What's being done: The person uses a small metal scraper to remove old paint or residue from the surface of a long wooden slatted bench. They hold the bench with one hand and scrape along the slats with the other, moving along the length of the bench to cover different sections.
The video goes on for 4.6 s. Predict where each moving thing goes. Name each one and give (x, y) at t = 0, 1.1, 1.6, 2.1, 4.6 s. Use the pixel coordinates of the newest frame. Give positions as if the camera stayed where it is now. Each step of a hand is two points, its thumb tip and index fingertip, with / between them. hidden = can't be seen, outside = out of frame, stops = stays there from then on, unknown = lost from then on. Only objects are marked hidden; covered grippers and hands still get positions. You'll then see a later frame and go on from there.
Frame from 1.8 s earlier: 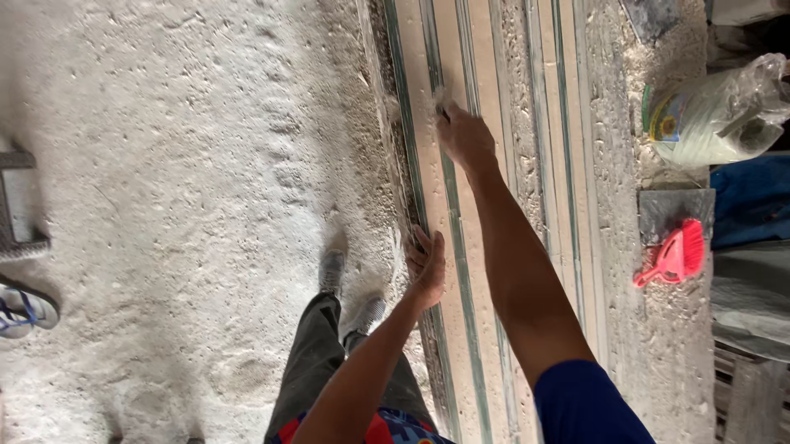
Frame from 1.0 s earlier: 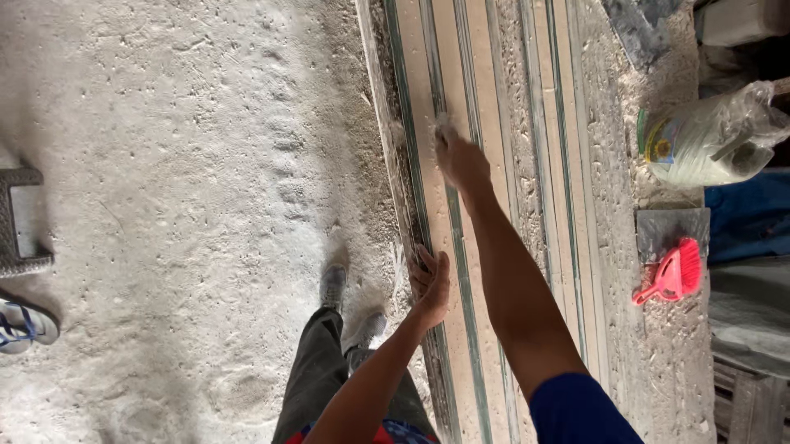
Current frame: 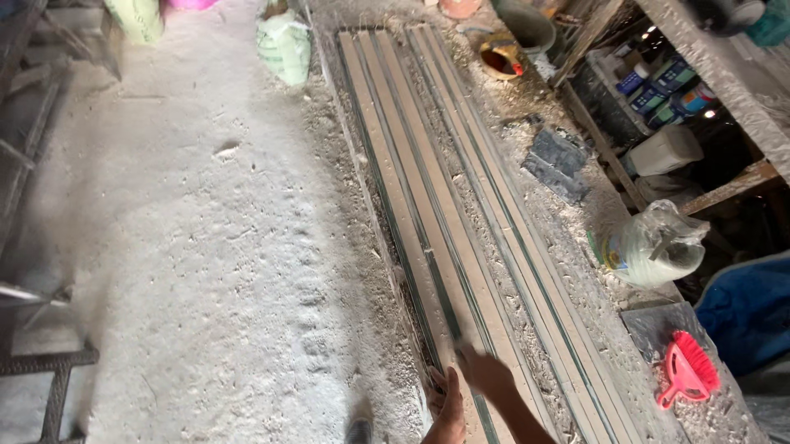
small metal scraper: (460, 345) hidden outside outside outside
right hand: (452, 354)/(456, 346) outside outside outside outside

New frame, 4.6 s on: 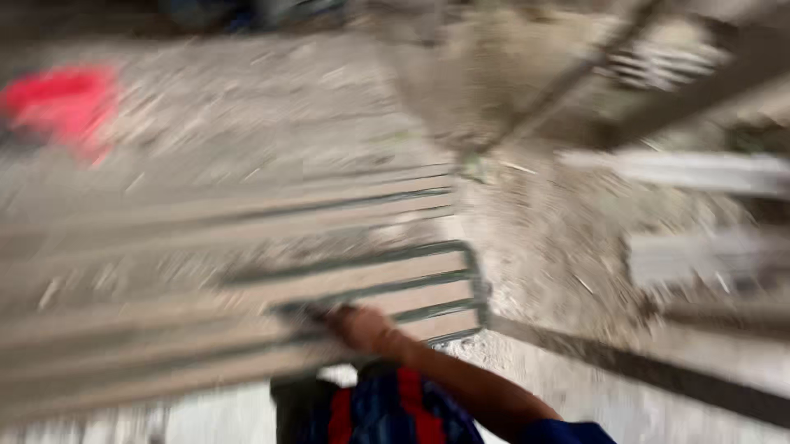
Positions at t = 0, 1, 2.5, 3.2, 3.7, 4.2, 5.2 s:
small metal scraper: (311, 313) (270, 277) (143, 294) (253, 265) (234, 265) (166, 253) (179, 253)
right hand: (334, 330)/(315, 311) (280, 286)/(267, 273) (163, 300)/(161, 285) (266, 275)/(253, 260) (250, 269)/(243, 256) (185, 255)/(172, 247) (198, 255)/(187, 245)

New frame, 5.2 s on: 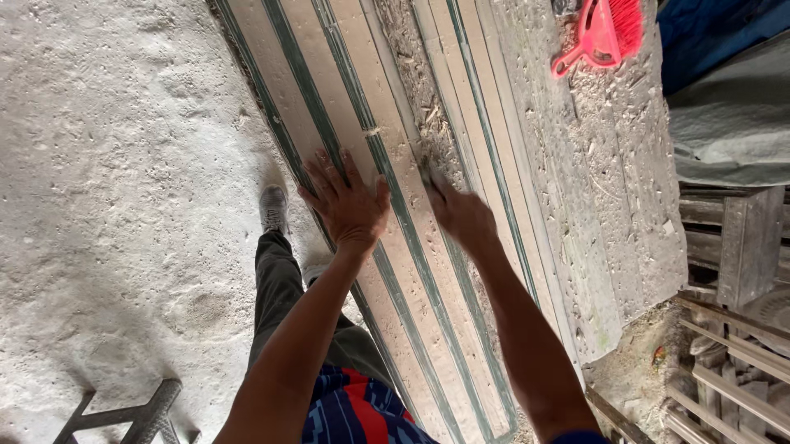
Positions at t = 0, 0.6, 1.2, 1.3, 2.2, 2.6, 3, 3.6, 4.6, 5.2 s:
small metal scraper: (431, 175) (423, 171) (409, 122) (398, 85) (414, 134) (391, 51) outside outside (389, 9) (485, 289)
left hand: (380, 178)/(341, 151) (355, 98)/(311, 64) (354, 106)/(313, 74) (354, 106)/(312, 74) (360, 111)/(320, 78) (361, 110)/(321, 73) (364, 110)/(323, 73) (368, 115)/(329, 79) (374, 125)/(336, 90) (366, 118)/(329, 82)
right hand: (436, 200)/(438, 178) (427, 184)/(429, 163) (414, 147)/(419, 130) (402, 109)/(406, 89) (408, 134)/(412, 113) (398, 72)/(400, 59) (380, 18)/(382, 5) outside (394, 15)/(395, 19) (485, 287)/(483, 273)

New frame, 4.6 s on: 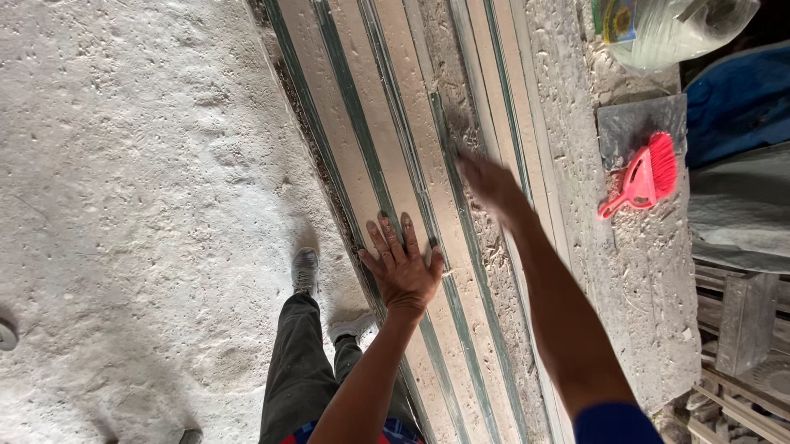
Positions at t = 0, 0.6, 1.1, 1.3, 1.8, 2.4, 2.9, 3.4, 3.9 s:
small metal scraper: (457, 153) (521, 385) (468, 370) (454, 318) (419, 175) (405, 114) (415, 105) (396, 89) (403, 91)
left hand: (435, 248)/(403, 215) (430, 242)/(399, 210) (406, 215)/(367, 183) (408, 214)/(367, 178) (414, 231)/(373, 181) (430, 250)/(388, 194) (430, 250)/(390, 193) (428, 255)/(388, 198) (433, 262)/(394, 207)
right hand: (463, 164)/(459, 156) (522, 385)/(517, 366) (462, 385)/(469, 360) (455, 344)/(459, 325) (421, 202)/(426, 193) (402, 134)/(408, 119) (417, 130)/(420, 112) (397, 110)/(401, 93) (403, 105)/(407, 81)

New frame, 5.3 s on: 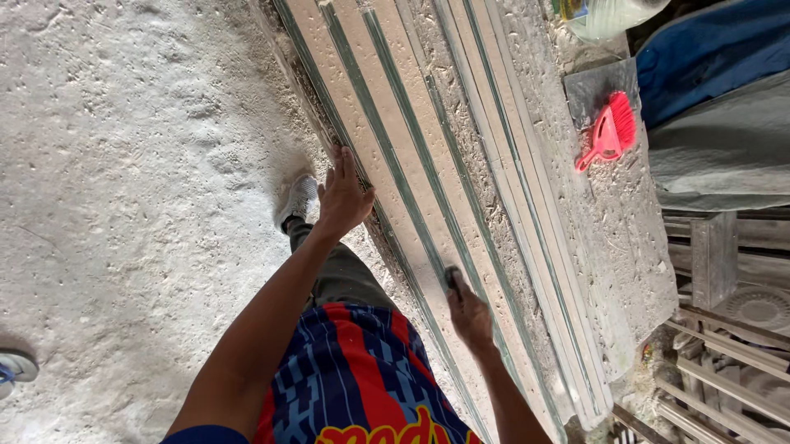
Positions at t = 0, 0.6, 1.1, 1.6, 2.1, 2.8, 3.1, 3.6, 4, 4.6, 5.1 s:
small metal scraper: (453, 276) (440, 137) (444, 145) (434, 133) (414, 73) (421, 79) (394, 11) outside (461, 182) (448, 160) (442, 164)
left hand: (373, 189)/(343, 148) (349, 72)/(306, 15) outside outside outside outside outside (327, 2)/outside outside (334, 7)/outside (332, 25)/outside
right hand: (450, 285)/(455, 266) (441, 150)/(442, 136) (438, 146)/(440, 133) (428, 137)/(432, 118) (413, 82)/(415, 74) (418, 86)/(419, 74) (402, 27)/(401, 26) outside (457, 186)/(457, 176) (439, 166)/(443, 149) (435, 172)/(440, 153)

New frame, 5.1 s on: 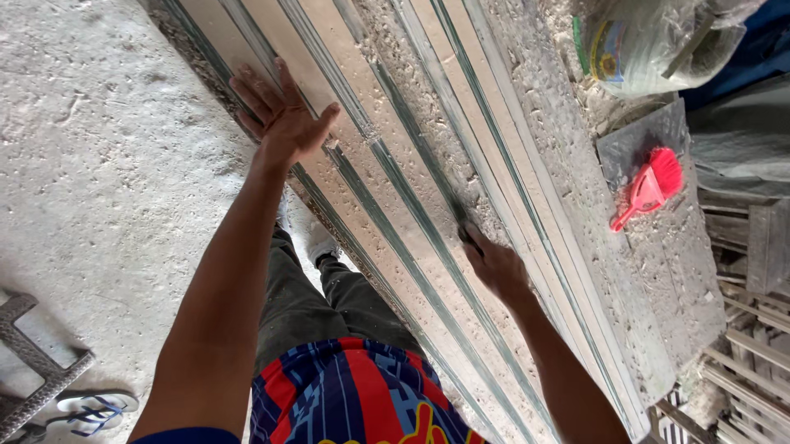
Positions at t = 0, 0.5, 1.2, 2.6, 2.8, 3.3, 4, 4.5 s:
small metal scraper: (467, 231) (364, 62) outside outside (381, 69) (368, 37) (406, 73) (440, 129)
left hand: (339, 111)/(274, 63) (344, 120)/(274, 60) (352, 135)/(281, 67) (357, 146)/(287, 79) (360, 146)/(291, 79) (361, 143)/(294, 77) (367, 142)/(302, 78) (365, 135)/(297, 71)
right hand: (460, 241)/(464, 216) (366, 70)/(366, 58) (338, 0)/outside outside (380, 71)/(380, 57) (367, 40)/(368, 26) (396, 71)/(396, 63) (435, 126)/(434, 119)

